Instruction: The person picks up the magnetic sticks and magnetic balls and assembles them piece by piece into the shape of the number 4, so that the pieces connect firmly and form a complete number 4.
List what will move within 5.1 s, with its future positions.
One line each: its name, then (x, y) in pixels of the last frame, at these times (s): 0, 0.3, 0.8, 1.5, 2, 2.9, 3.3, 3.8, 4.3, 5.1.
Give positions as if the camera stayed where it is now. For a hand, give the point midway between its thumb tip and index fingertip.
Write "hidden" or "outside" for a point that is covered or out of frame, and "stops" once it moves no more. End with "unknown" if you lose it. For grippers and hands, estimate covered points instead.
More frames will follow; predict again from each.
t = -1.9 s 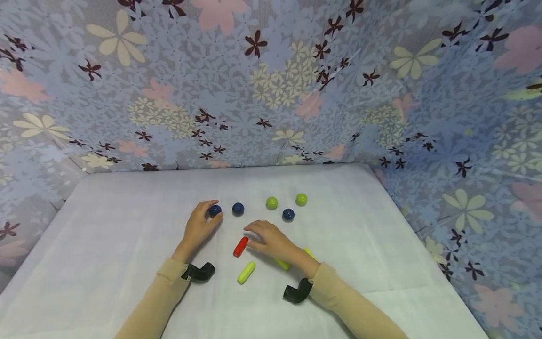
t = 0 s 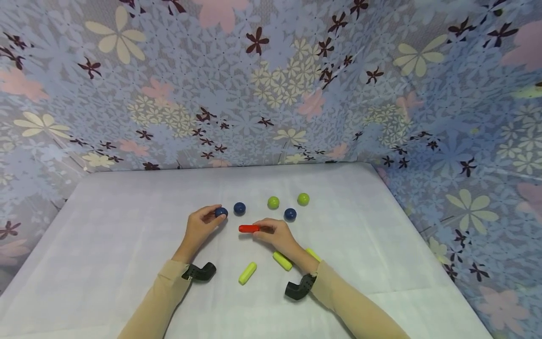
dark blue magnetic ball: (221, 214) (227, 221) (231, 226) stops
dark blue magnetic ball: (290, 215) (290, 215) (290, 215) (290, 215) (290, 215) (290, 215) (289, 214) (289, 213) (284, 214) (270, 224)
left hand: (231, 211) (237, 218) (241, 225) stops
right hand: (260, 230) (261, 227) (262, 227) (263, 226) (266, 220) (295, 202) (292, 208) (291, 211) (288, 210) (274, 222)

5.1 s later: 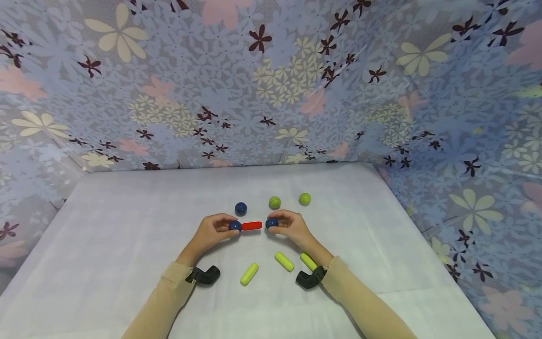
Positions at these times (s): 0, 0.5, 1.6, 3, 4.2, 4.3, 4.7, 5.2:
dark blue magnetic ball: (235, 226) (235, 226) (237, 226) (242, 218) (253, 214) stops
dark blue magnetic ball: (272, 224) (270, 226) (270, 227) (264, 238) (256, 244) stops
dark blue magnetic ball: (240, 209) (240, 209) (240, 209) (240, 206) (250, 196) stops
left hand: (245, 226) (246, 226) (246, 225) (248, 217) (258, 212) stops
right hand: (276, 222) (274, 223) (273, 225) (269, 238) (268, 236) (269, 235) (277, 237) (286, 252)

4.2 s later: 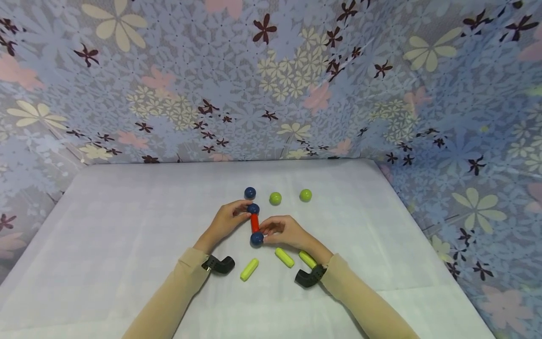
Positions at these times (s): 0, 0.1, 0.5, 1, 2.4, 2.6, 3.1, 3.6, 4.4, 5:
lime green magnetic stick: (285, 257) (285, 257) (285, 257) (284, 258) (283, 251) (283, 248) (283, 243) (279, 238) stops
left hand: (259, 208) (259, 208) (259, 209) (259, 210) (259, 210) (259, 209) (260, 209) (259, 210) (262, 212) (265, 218)
right hand: (269, 232) (269, 231) (277, 233) (286, 248) (290, 247) (289, 245) (290, 241) (286, 236) (284, 237) (284, 239)

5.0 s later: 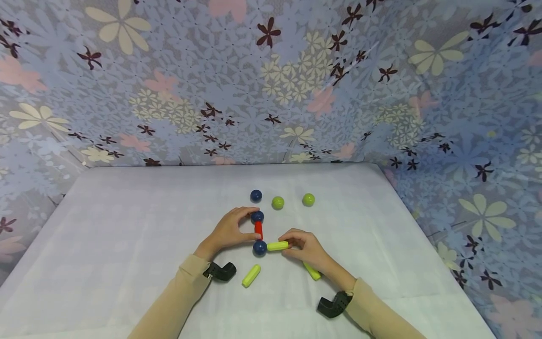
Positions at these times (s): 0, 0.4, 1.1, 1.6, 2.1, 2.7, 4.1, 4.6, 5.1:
lime green magnetic ball: (278, 202) (278, 202) (278, 202) (278, 202) (278, 203) (281, 206) (296, 241) (295, 243) (293, 246)
lime green magnetic stick: (313, 269) (313, 269) (313, 269) (307, 265) (300, 266) stops
right hand: (286, 245) (286, 244) (294, 226) (293, 209) (284, 204) (286, 206) (301, 239) (300, 241) (299, 245)

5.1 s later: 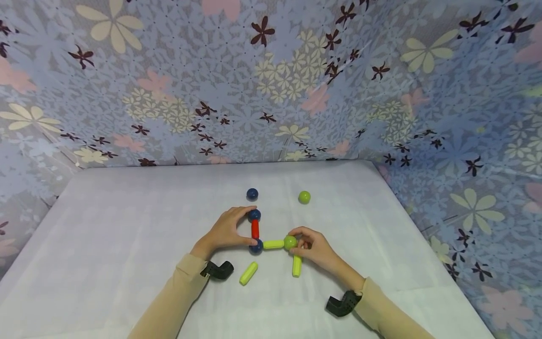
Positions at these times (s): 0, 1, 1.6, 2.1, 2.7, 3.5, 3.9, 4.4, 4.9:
lime green magnetic stick: (296, 265) (297, 263) (296, 264) (301, 257) (306, 245) (298, 229) (291, 226) stops
right hand: (296, 242) (301, 261) (301, 260) (307, 255) (311, 243) (301, 226) (296, 223) stops

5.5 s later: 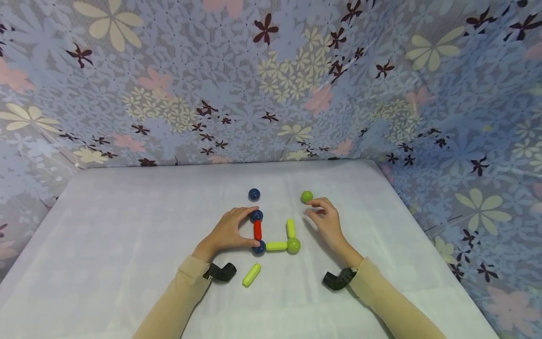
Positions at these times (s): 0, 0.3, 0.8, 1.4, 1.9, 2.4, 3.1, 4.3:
lime green magnetic ball: (307, 197) (307, 197) (307, 198) (301, 203) (291, 208) (289, 211) stops
right hand: (312, 205) (315, 196) (311, 197) (306, 201) (297, 206) (295, 209) (294, 211) (298, 215)

